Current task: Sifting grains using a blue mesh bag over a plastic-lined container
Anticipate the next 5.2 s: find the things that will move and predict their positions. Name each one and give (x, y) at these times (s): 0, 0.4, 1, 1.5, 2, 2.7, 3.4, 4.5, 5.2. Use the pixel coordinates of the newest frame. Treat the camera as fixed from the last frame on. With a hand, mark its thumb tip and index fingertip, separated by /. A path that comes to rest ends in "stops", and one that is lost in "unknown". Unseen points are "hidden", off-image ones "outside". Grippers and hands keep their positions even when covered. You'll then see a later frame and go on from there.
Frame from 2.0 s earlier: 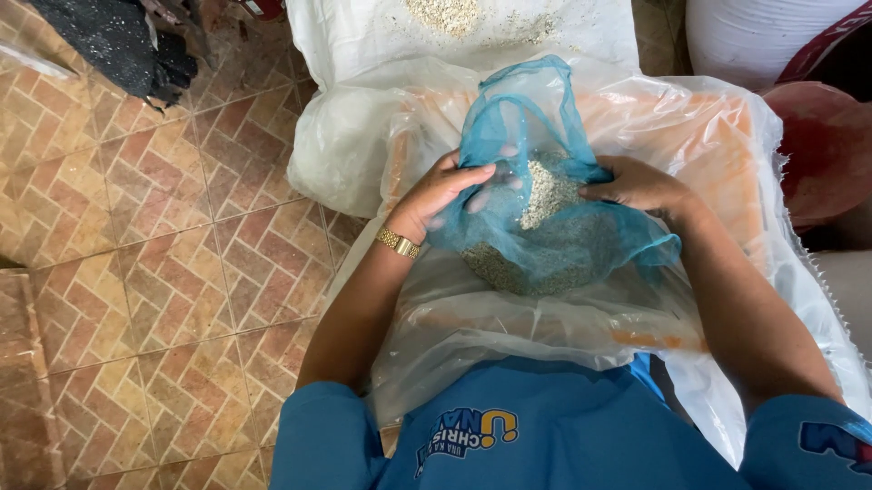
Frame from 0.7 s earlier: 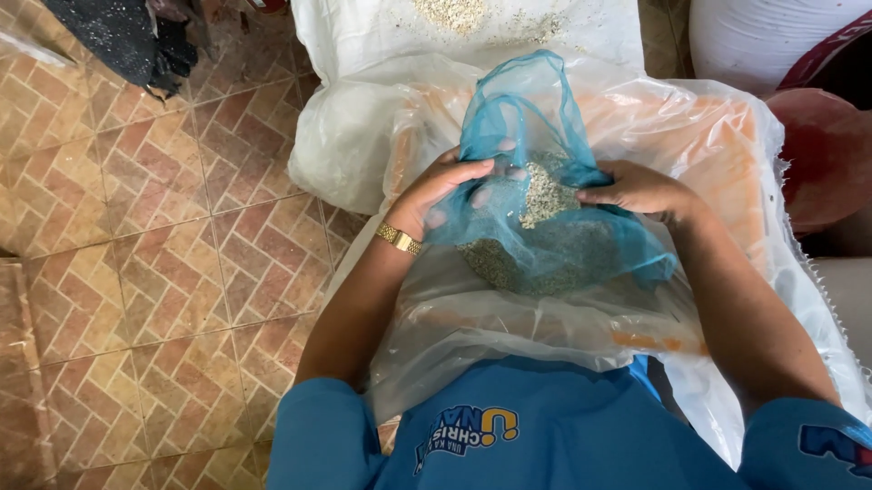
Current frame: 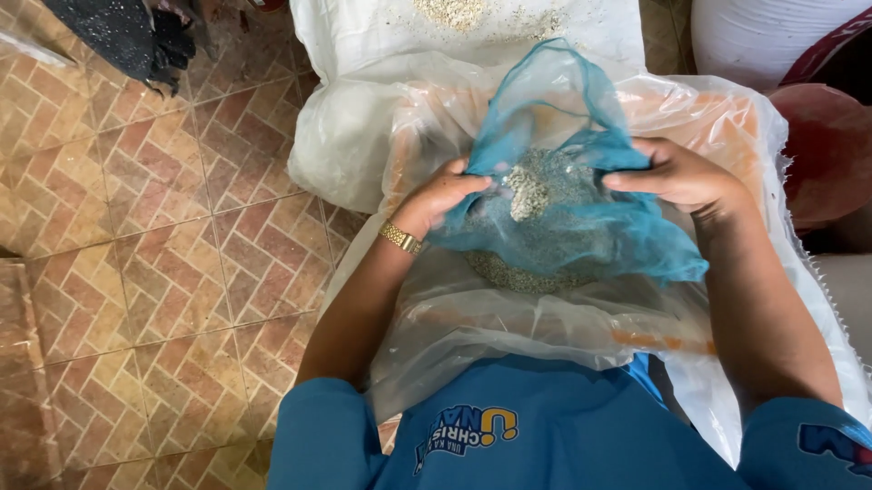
left hand: (492, 180)/(504, 169) (512, 179)/(510, 184) (490, 185)/(489, 169) (515, 177)/(516, 170) (508, 179)/(505, 173) (499, 178)/(515, 163) (502, 176)/(507, 166) (500, 189)/(498, 173) (502, 190)/(496, 173)
right hand: (608, 185)/(585, 151) (582, 193)/(571, 173) (627, 188)/(609, 149) (587, 192)/(573, 171) (590, 187)/(577, 159) (593, 188)/(583, 168) (590, 188)/(577, 160) (583, 216)/(573, 179) (595, 198)/(577, 154)

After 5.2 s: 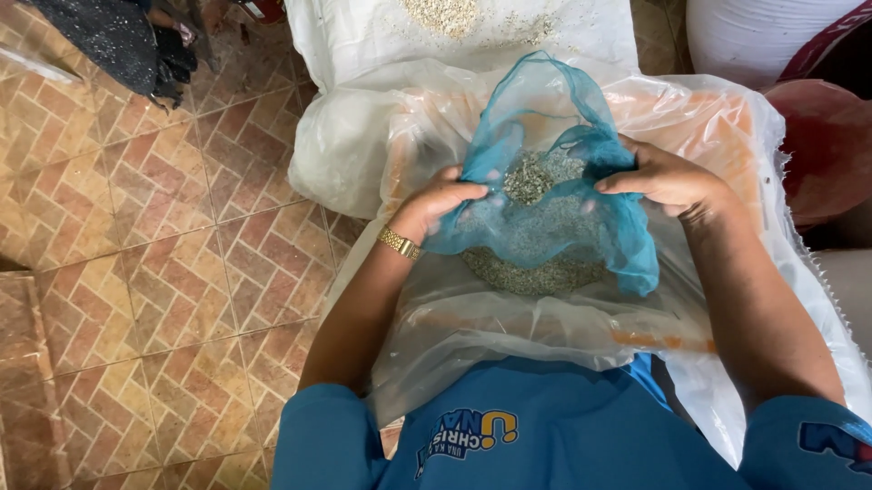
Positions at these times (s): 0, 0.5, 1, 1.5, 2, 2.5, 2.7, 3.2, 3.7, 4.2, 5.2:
blue mesh bag with grains: (545, 184) (550, 173) (553, 174) (544, 174) (541, 175) (535, 175) (534, 177) (537, 176) (545, 167) (532, 170) (549, 170)
left hand: (498, 192)/(492, 175) (484, 189)/(473, 174) (492, 199)/(486, 180) (501, 191)/(504, 180) (522, 201)/(522, 199) (496, 185)/(496, 173) (497, 181)/(490, 165) (498, 187)/(491, 170) (491, 180)/(483, 168) (510, 177)/(506, 170) (490, 181)/(485, 167)
right hand: (590, 198)/(572, 154) (599, 168)/(595, 137) (586, 182)/(576, 141) (587, 181)/(588, 157) (573, 173)/(584, 158) (570, 168)/(577, 164) (569, 173)/(574, 166) (576, 154)/(570, 153) (582, 173)/(579, 150) (568, 185)/(579, 156) (581, 177)/(575, 140)

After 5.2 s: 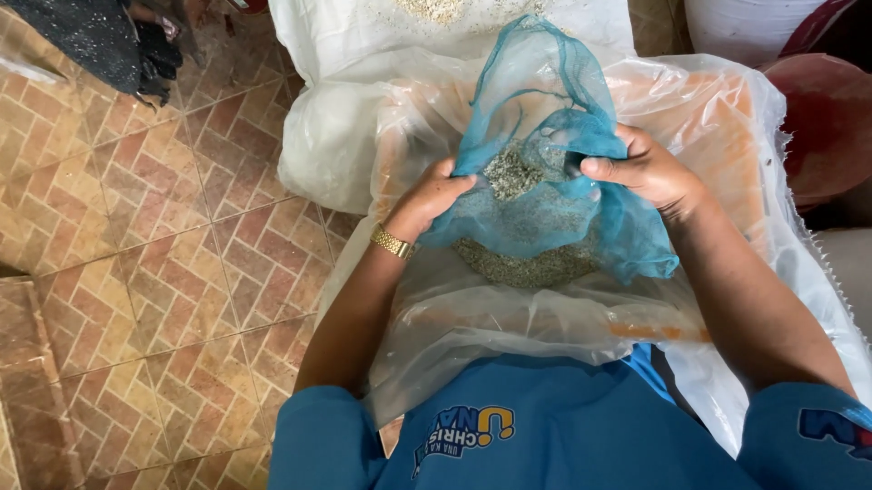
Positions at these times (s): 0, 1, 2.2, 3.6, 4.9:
blue mesh bag with grains: (542, 163) (528, 170) (545, 168) (535, 184) (532, 185)
left hand: (482, 176)/(476, 161) (491, 180)/(481, 186) (481, 185)/(470, 167) (496, 189)/(490, 172) (495, 186)/(496, 176)
right hand: (575, 170)/(567, 131) (561, 177)/(559, 160) (573, 167)/(572, 145) (558, 186)/(542, 152) (566, 196)/(542, 168)

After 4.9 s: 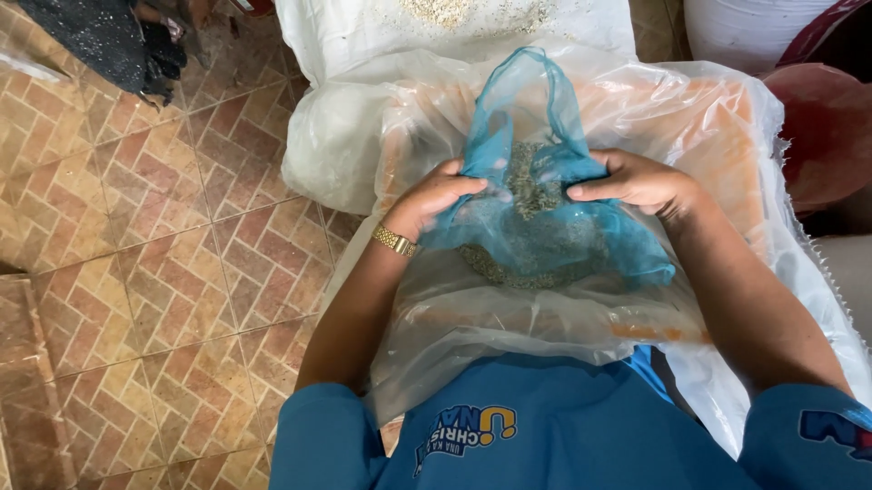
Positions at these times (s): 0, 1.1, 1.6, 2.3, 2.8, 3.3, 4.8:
blue mesh bag with grains: (537, 184) (526, 183) (523, 178) (556, 181) (532, 184) (530, 181) (542, 185)
left hand: (500, 184)/(501, 174) (500, 174)/(493, 173) (493, 165)/(496, 155) (479, 188)/(466, 167) (508, 187)/(497, 164) (497, 169)/(489, 167) (483, 195)/(469, 176)
right hand: (569, 195)/(546, 167) (558, 187)/(556, 165) (562, 180)/(553, 159) (616, 183)/(591, 152) (569, 183)/(562, 160) (570, 187)/(579, 158) (579, 190)/(560, 134)

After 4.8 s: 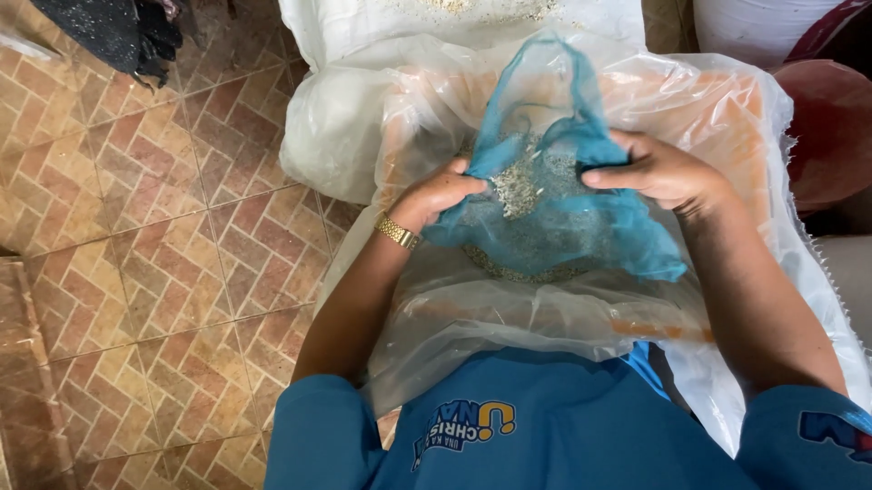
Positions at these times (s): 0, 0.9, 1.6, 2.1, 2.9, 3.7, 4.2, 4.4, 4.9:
blue mesh bag with grains: (548, 177) (536, 175) (553, 178) (547, 176) (539, 173) (567, 174) (542, 176) (544, 178) (547, 181)
left hand: (487, 186)/(473, 166) (504, 153)/(489, 158) (487, 181)/(474, 158) (510, 178)/(498, 158) (508, 156)/(508, 155) (487, 173)/(486, 171) (505, 170)/(492, 152) (484, 183)/(477, 163) (489, 190)/(478, 186)
right hand: (586, 184)/(568, 125) (572, 187)/(583, 151) (604, 185)/(577, 144) (588, 185)/(562, 142) (575, 180)/(574, 150) (651, 173)/(596, 134) (594, 177)/(576, 153) (587, 183)/(592, 155) (525, 192)/(513, 170)

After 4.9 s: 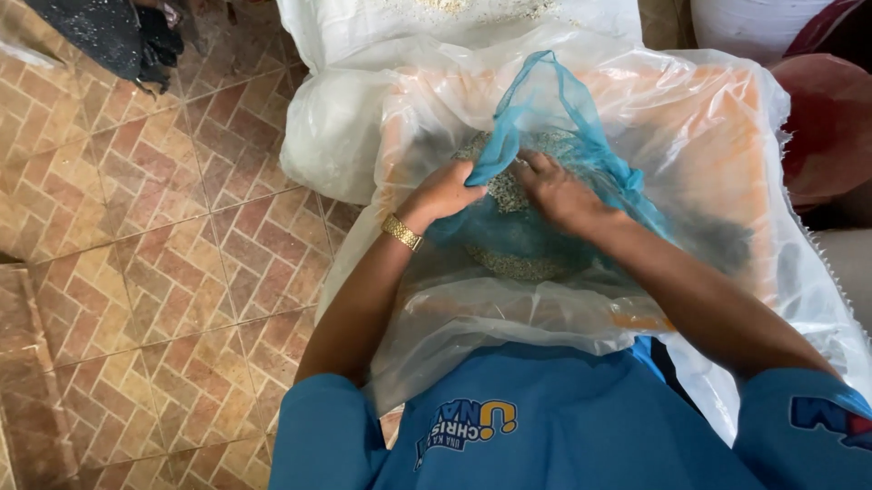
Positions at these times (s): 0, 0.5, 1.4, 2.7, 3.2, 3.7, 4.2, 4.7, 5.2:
left hand: (487, 187)/(477, 184) (481, 198)/(478, 183) (483, 190)/(475, 172) (479, 185)/(472, 168) (477, 185)/(471, 168) (476, 184)/(470, 161) (476, 183)/(469, 161) (478, 183)/(469, 167) (481, 171)/(466, 158)
right hand: (523, 188)/(511, 167) (529, 191)/(530, 181) (526, 171)/(532, 169) (524, 194)/(529, 189) (532, 168)/(524, 165) (526, 189)/(528, 185) (532, 172)/(528, 159) (533, 183)/(536, 178) (525, 182)/(529, 172)

